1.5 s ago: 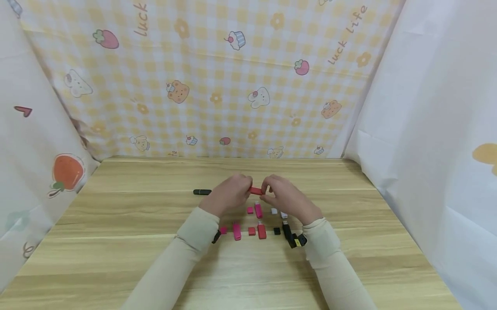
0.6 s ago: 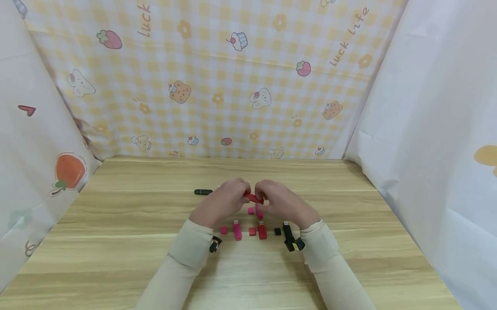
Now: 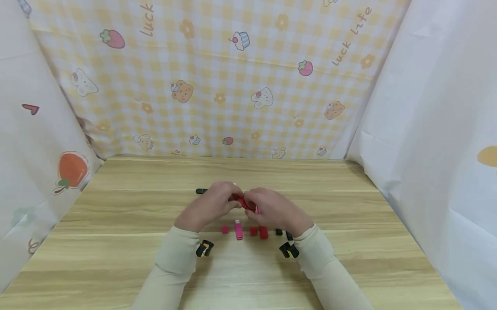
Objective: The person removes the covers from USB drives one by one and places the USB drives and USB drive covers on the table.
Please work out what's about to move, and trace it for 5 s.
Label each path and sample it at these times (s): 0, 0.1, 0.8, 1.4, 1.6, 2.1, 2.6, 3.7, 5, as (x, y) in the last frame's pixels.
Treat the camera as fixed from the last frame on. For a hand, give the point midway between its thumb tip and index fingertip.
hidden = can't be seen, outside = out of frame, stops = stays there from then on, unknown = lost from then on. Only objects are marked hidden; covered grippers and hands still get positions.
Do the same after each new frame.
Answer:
red USB drive: (246, 205) (246, 205) (241, 205) (239, 205) (239, 205) (249, 198) (248, 194) hidden (234, 214)
red USB cover: (237, 199) (236, 199) (234, 201) (232, 202) (231, 202) (200, 184) (214, 187) (217, 190) (218, 191)
left hand: (240, 205) (239, 206) (235, 208) (231, 207) (230, 206) (200, 191) (213, 194) (217, 196) (218, 197)
right hand: (244, 212) (244, 213) (239, 214) (237, 214) (236, 215) (249, 209) (245, 204) (231, 211) (231, 209)

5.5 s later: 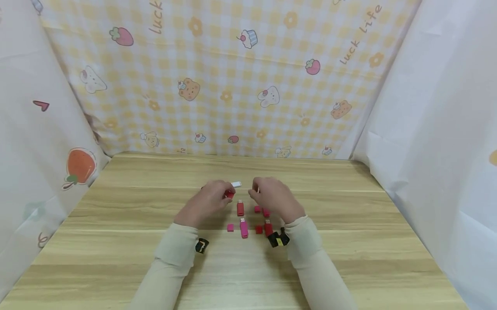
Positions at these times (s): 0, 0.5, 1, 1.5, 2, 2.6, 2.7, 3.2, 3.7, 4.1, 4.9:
red USB cover: (230, 195) (233, 203) (232, 205) stops
left hand: (230, 200) (232, 208) (230, 211) (230, 210) (227, 192) (222, 186) (222, 186) (224, 186) (230, 183) (235, 181) (225, 189)

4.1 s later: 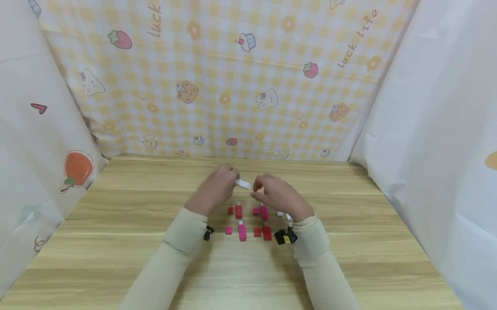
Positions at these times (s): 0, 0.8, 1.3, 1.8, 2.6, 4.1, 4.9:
white USB drive: (244, 184) (235, 192) (235, 195) (234, 200) (233, 206) hidden (252, 199)
white USB cover: hidden (225, 188) (228, 192) (228, 196) (228, 202) (220, 209) (179, 192)
left hand: (234, 184) (223, 192) (227, 195) (230, 199) (228, 207) (220, 212) (183, 196)
right hand: (250, 196) (244, 198) (237, 205) (235, 208) (234, 214) (225, 220) (250, 212)

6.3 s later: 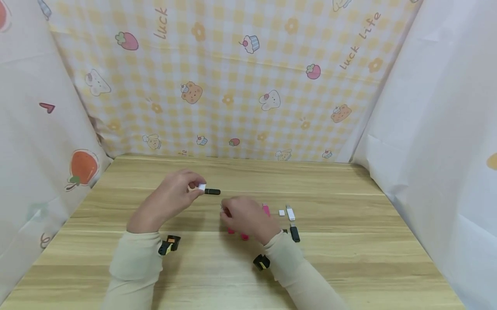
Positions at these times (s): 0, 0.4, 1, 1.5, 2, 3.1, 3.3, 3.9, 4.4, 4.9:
white USB drive: (222, 211) hidden hidden hidden (216, 231) stops
white USB cover: (202, 187) (203, 188) (203, 189) (203, 192) (202, 199) hidden hidden (206, 228) stops
left hand: (201, 190) (202, 192) (203, 193) (202, 196) (202, 204) (202, 230) (201, 231) (201, 213) (199, 194) (202, 190)
right hand: (222, 216) (215, 227) (211, 237) (212, 234) (224, 216) (239, 202) stops

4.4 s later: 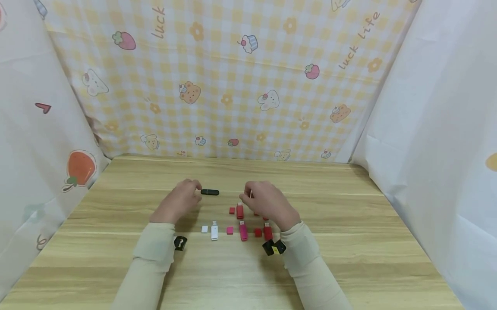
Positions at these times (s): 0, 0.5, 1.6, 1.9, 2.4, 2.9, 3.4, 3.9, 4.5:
black USB drive: (213, 192) (213, 192) (214, 192) (218, 191) (226, 193) (230, 205) (228, 207) (227, 211) (236, 204)
black USB cover: (203, 192) (203, 192) hidden hidden (219, 187) (223, 198) (221, 201) (219, 206) (203, 194)
left hand: (197, 194) (201, 191) (200, 194) (206, 191) (216, 192) (223, 203) (221, 206) (217, 209) (202, 198)
right hand: (240, 201) (241, 201) (245, 200) (245, 200) (242, 203) (231, 215) (232, 215) (232, 218) (240, 212)

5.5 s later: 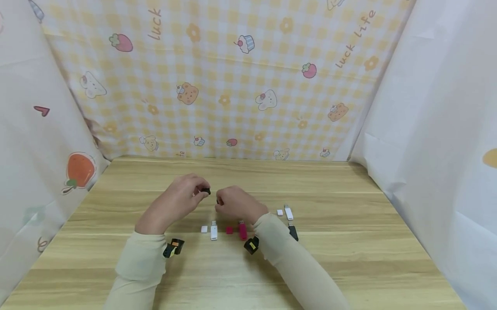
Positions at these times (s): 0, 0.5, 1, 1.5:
black USB drive: (219, 201) (218, 205) (217, 208) (215, 211)

